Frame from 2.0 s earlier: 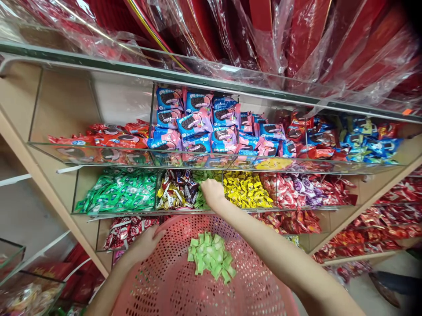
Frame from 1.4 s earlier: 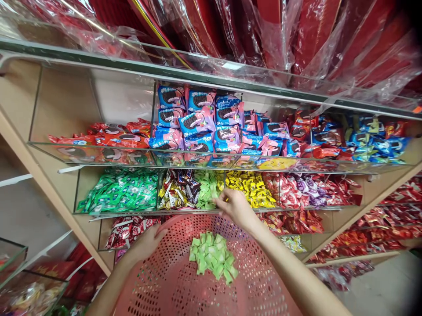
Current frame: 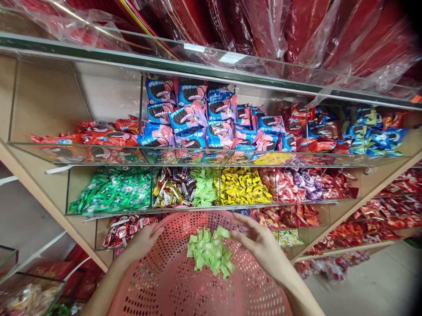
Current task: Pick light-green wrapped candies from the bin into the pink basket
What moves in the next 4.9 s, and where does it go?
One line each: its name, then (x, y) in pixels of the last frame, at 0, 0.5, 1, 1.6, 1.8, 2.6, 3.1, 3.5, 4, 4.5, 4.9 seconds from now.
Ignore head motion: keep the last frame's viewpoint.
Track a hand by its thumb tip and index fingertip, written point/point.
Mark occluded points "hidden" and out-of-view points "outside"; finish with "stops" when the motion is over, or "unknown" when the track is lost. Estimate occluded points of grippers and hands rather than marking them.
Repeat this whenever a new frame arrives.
left hand: (164, 227)/(162, 234) (165, 227)/(163, 233) (200, 196)/(199, 200) (201, 195)/(200, 193) (200, 193)/(200, 191) (209, 188)/(211, 187) (211, 217)/(214, 223) (206, 191)/(203, 195) (205, 188)/(205, 190) (209, 193)/(208, 187) (212, 192)/(206, 191)
right hand: (234, 231)/(230, 217) (275, 282)/(270, 273) (274, 286)/(266, 262) (275, 283)/(269, 268) (275, 284)/(267, 262) stops

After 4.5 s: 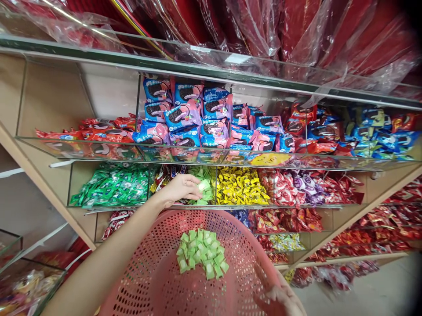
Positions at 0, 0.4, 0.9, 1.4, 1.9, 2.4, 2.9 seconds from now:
light-green wrapped candy: (204, 186) (207, 187) (209, 222) hidden hidden hidden hidden
left hand: (203, 192)/(203, 185) (206, 190)/(201, 189) (210, 213)/(213, 216) (202, 199)/(206, 196) (204, 182)/(204, 188) (209, 186)/(209, 189) (208, 197)/(208, 194)

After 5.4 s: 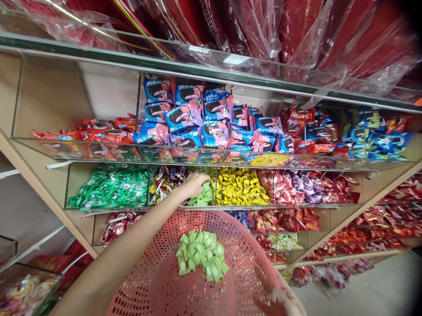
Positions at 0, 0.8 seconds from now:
left hand: (202, 187)/(212, 183) (204, 193)/(200, 189)

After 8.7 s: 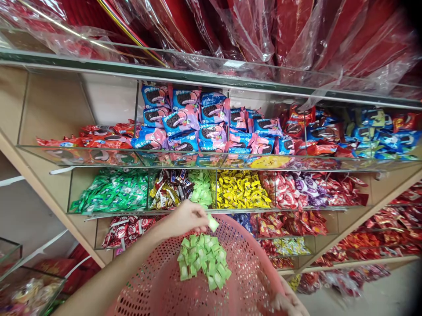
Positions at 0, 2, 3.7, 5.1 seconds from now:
left hand: (210, 219)/(209, 224) (208, 194)/(205, 196) (209, 191)/(210, 186) (213, 220)/(217, 217)

